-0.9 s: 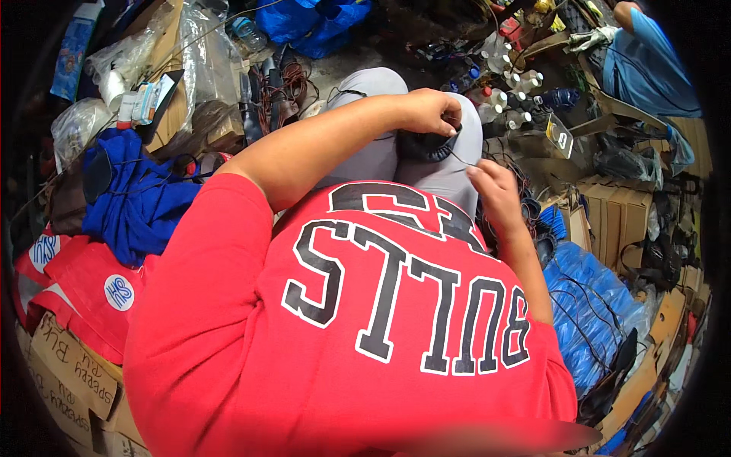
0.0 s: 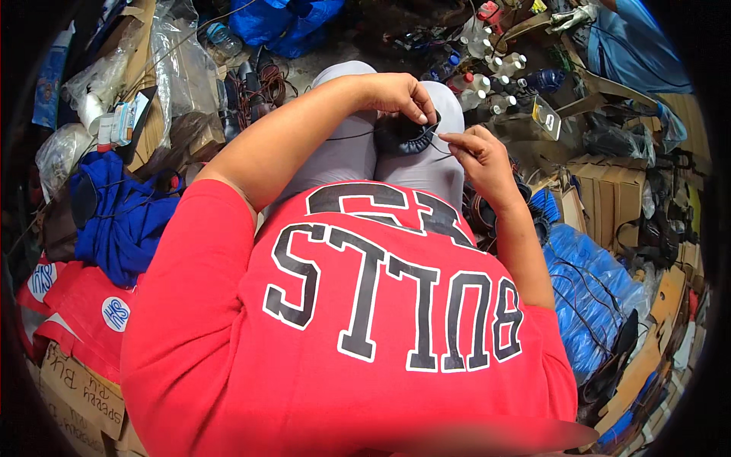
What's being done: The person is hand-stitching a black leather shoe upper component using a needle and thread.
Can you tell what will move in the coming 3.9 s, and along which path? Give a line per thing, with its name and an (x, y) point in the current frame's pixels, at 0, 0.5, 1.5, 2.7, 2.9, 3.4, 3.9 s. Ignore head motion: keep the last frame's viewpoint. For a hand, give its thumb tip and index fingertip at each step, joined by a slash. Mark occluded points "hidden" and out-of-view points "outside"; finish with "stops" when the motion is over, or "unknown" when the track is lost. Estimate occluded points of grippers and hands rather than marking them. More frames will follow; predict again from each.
needle with black thread: (437, 136) (437, 137) (436, 135) (423, 130) stops
left hand: (422, 125)/(429, 123) (425, 128)/(434, 126) (425, 131)/(437, 128) (400, 126)/(413, 121) (400, 127)/(414, 121) (403, 127)/(415, 124) (407, 130)/(417, 121)
right hand: (453, 148)/(446, 138) (452, 149)/(444, 138) (449, 144)/(440, 135) (447, 145)/(433, 135) (446, 141)/(433, 133) (442, 144)/(431, 134) (438, 142)/(432, 128)

